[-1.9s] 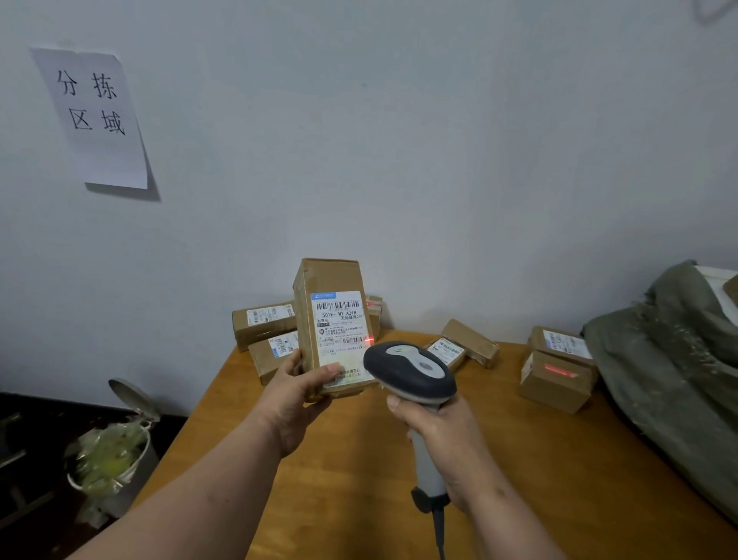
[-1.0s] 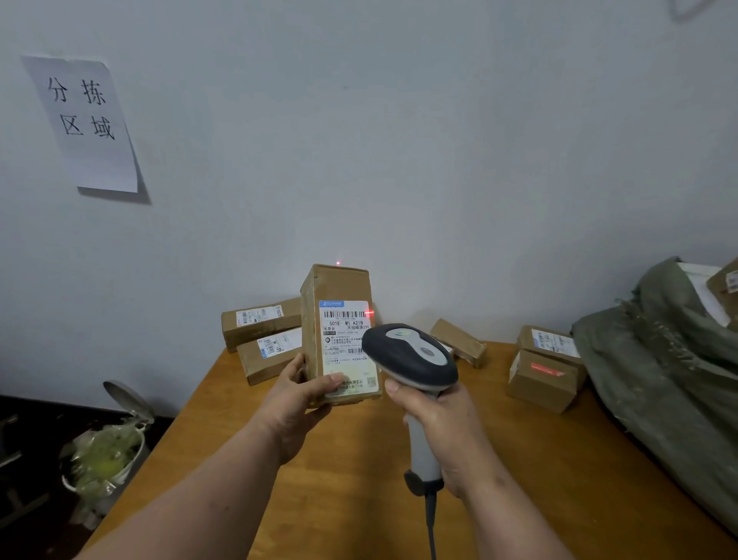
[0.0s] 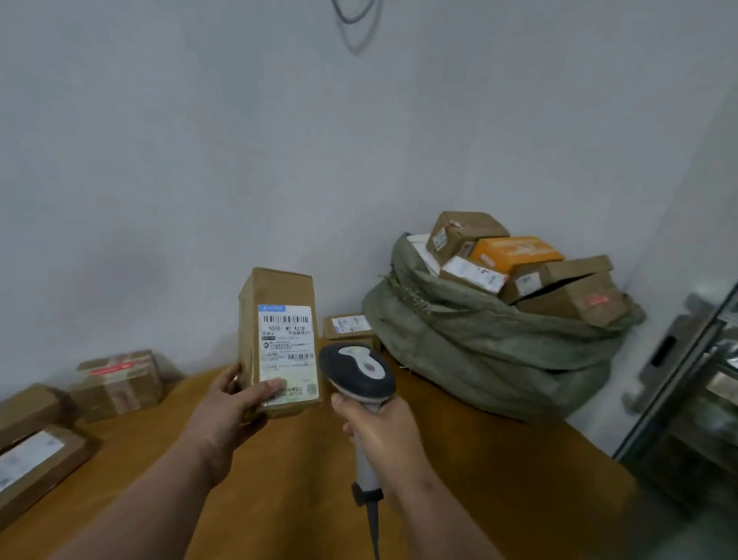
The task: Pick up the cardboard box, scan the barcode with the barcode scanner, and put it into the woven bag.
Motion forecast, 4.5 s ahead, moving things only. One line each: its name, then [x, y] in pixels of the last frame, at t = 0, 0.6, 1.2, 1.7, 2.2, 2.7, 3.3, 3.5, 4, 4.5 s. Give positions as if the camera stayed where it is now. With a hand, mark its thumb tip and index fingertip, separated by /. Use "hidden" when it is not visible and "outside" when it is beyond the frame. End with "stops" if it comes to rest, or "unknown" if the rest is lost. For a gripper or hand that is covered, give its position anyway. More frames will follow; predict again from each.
handheld barcode scanner: [361, 390] [547, 310] [582, 274] [504, 294] [296, 376] [258, 386] [260, 388] [259, 393] [250, 410] [217, 431]
large long cardboard box: [280, 341] [481, 237] [539, 245] stops
small worn cardboard box with white label: [248, 381] [248, 381] [248, 381] [248, 381] [248, 381] [248, 381] [248, 381] [232, 390] [210, 414] [153, 416]
left hand: [283, 388]/[253, 356] [508, 257]/[472, 229] [546, 227]/[541, 220] [429, 266]/[418, 257] [184, 413]/[178, 410] [157, 447]/[145, 446] [215, 398]/[203, 393] [221, 405]/[221, 403] [199, 449]/[191, 437] [146, 458]/[124, 445]
right hand: [330, 395]/[342, 381] [528, 308]/[527, 311] [564, 275]/[565, 270] [485, 300]/[487, 299] [267, 390]/[275, 381] [234, 394]/[241, 397] [239, 390]/[248, 392] [239, 395]/[247, 399] [224, 413]/[234, 413] [186, 449]/[193, 438]

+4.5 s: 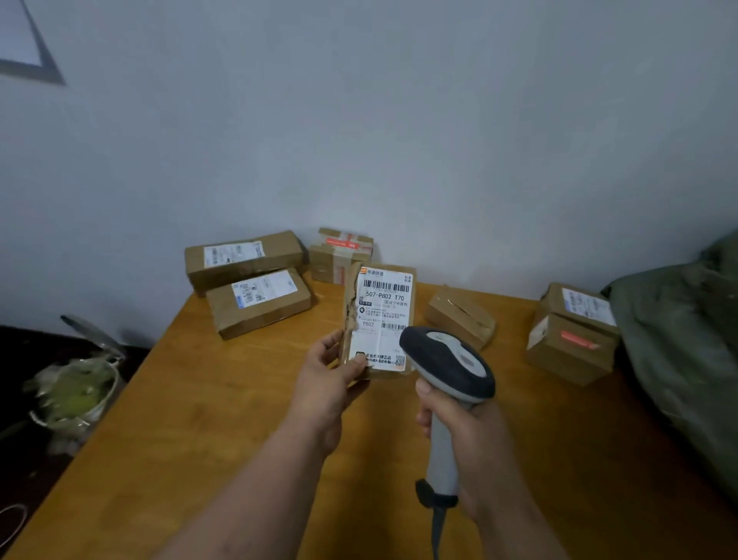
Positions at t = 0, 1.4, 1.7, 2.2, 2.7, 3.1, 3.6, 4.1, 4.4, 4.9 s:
handheld barcode scanner: [447, 383] outside outside outside outside [685, 435] [579, 335] [529, 325] [520, 334] [520, 345]
small worn cardboard box with white label: [379, 320] [688, 336] outside outside outside stops
left hand: [363, 358]/[346, 331] [684, 376]/[640, 339] outside outside [718, 367]/[691, 355] [481, 380]/[469, 374] [469, 336]/[449, 321] [453, 328]/[469, 290] [450, 326]/[474, 292] [470, 314]/[454, 327]
right hand: [413, 384]/[417, 372] outside outside outside outside [637, 431]/[640, 429] [553, 328]/[554, 329] [508, 322]/[517, 323] [500, 329]/[508, 332] [499, 341]/[499, 342]

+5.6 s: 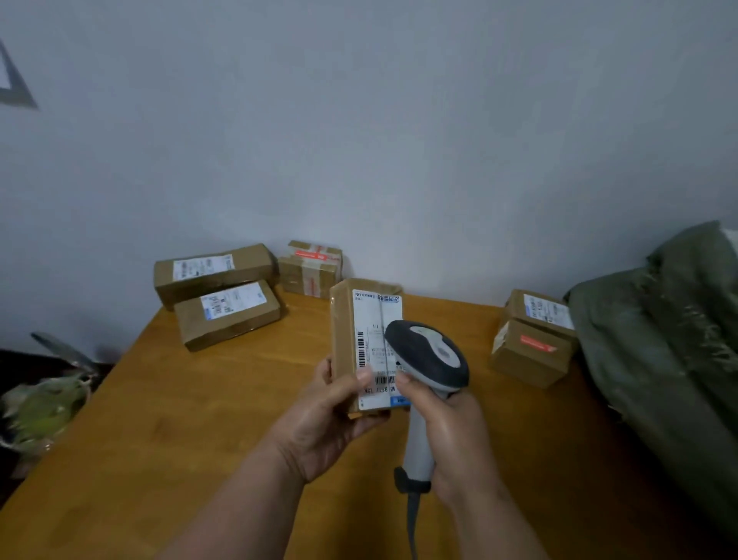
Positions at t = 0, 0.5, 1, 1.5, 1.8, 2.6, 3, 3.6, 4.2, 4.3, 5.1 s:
handheld barcode scanner: [427, 373] [408, 433] [451, 465] [544, 494] [599, 511] [704, 559] outside outside outside outside outside
small cardboard box with blue-marked label: [368, 345] [303, 307] [336, 320] [384, 325] [411, 331] [496, 345] [526, 353] [554, 403] [557, 423] [568, 414] outside
left hand: [383, 378]/[370, 355] [297, 369]/[298, 328] [338, 390]/[323, 339] [401, 399]/[373, 342] [438, 409]/[400, 349] [529, 433]/[494, 371] [546, 436]/[498, 380] [531, 353]/[537, 383] [546, 368]/[548, 402] [561, 369]/[558, 400] outside
right hand: [392, 379]/[392, 368] [348, 455]/[377, 411] [395, 494]/[406, 444] [481, 510]/[509, 509] [529, 525]/[560, 536] outside/[643, 523] outside/[709, 533] outside/[677, 534] outside/[709, 557] outside outside

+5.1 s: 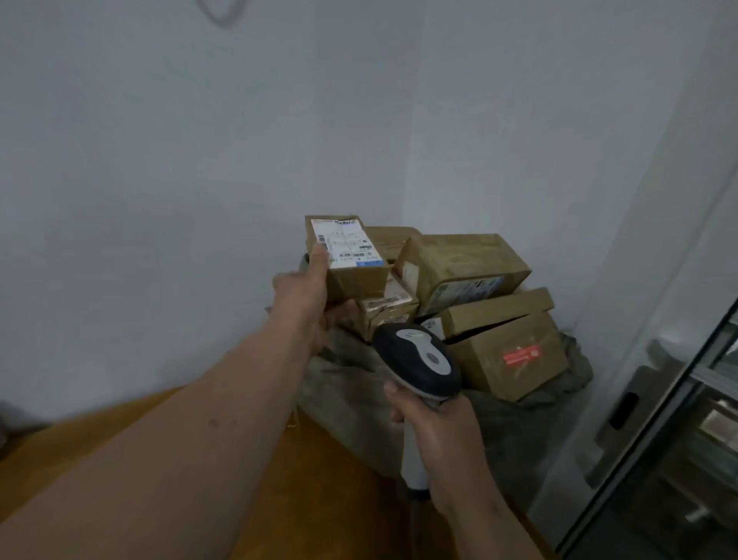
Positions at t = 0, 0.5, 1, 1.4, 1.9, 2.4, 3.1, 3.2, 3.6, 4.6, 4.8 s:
handheld barcode scanner: [416, 378] [412, 347] [339, 379] [151, 458] [195, 416] [253, 387] [175, 431] [141, 446] [2, 506] outside outside
small cardboard box with blue-marked label: [347, 256] [371, 260] [359, 258] stops
small cardboard box with red sticker: [230, 410] [230, 410] [230, 410] [230, 410] [230, 410] [228, 397] [112, 469] [70, 487] outside outside outside
left hand: [323, 244]/[322, 267] [336, 260]/[336, 269] [257, 311]/[268, 312] [36, 456]/[60, 463] [89, 448]/[101, 456] [211, 392]/[206, 399] [61, 473]/[76, 482] [17, 501]/[33, 504] outside outside outside
right hand: [386, 387]/[392, 392] [385, 355]/[394, 345] [301, 395]/[315, 382] [96, 487]/[127, 464] [172, 430]/[182, 423] [232, 393]/[245, 384] [141, 438]/[159, 431] [102, 457]/[123, 444] outside outside outside

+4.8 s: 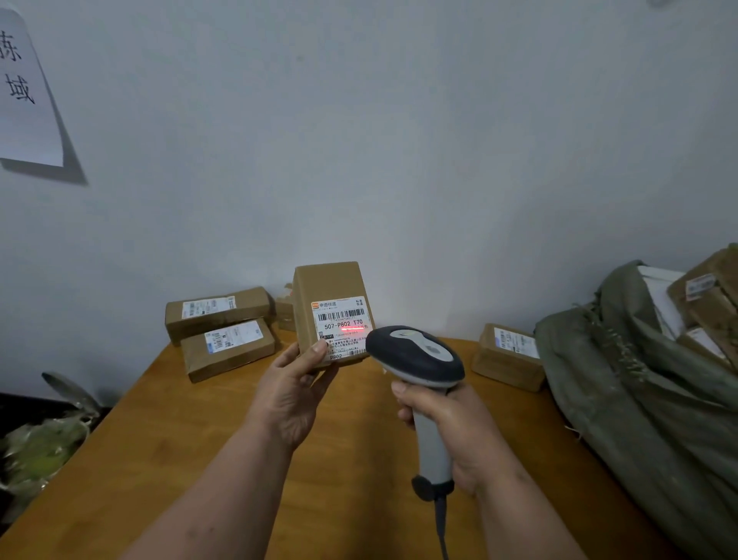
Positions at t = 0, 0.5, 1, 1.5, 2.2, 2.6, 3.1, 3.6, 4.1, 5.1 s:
handheld barcode scanner: [420, 374] [429, 389] [431, 388] [435, 388] [485, 395] [689, 464] outside outside outside outside
small cardboard box with red sticker: [334, 313] [332, 314] [339, 324] [345, 325] [393, 330] [550, 342] outside outside outside outside
green woven bag: [648, 398] [648, 398] [648, 398] [648, 398] [648, 398] [648, 398] [648, 398] [648, 398] [648, 398] [680, 485]
left hand: [326, 347]/[321, 338] [324, 348]/[313, 341] [335, 363]/[325, 347] [341, 366]/[327, 347] [387, 368]/[381, 348] [549, 367]/[526, 355] outside outside outside [670, 331]/[692, 324]
right hand: [387, 389]/[394, 369] [395, 407]/[402, 388] [396, 403]/[407, 375] [399, 400]/[411, 374] [447, 399]/[458, 386] [634, 450]/[643, 463] outside outside outside outside

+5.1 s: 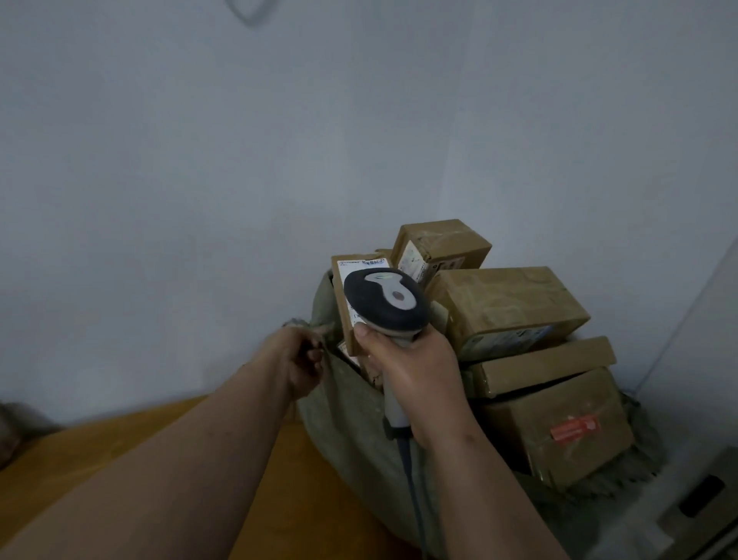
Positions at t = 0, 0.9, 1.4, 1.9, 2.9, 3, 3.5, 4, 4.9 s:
handheld barcode scanner: [389, 318] [423, 302] [436, 291] [419, 281] [694, 392] [704, 421] [616, 376] [701, 265] outside
green woven bag: [421, 462] [416, 447] [417, 397] [439, 351] [436, 437] [436, 437] [482, 441] [584, 434] [526, 431]
left hand: [317, 348]/[322, 341] [327, 293]/[325, 305] [333, 151]/[342, 165] [379, 55]/[406, 62] [509, 356]/[467, 279] [516, 364]/[477, 286] [543, 386]/[507, 301] [539, 378]/[500, 299] [428, 303]/[382, 271]
right hand: [354, 324]/[371, 305] [391, 303]/[406, 292] [410, 288]/[415, 295] [395, 286]/[385, 292] [643, 386]/[637, 400] [657, 406]/[654, 420] [596, 380]/[568, 388] [660, 280]/[666, 274] [712, 262]/[729, 272]

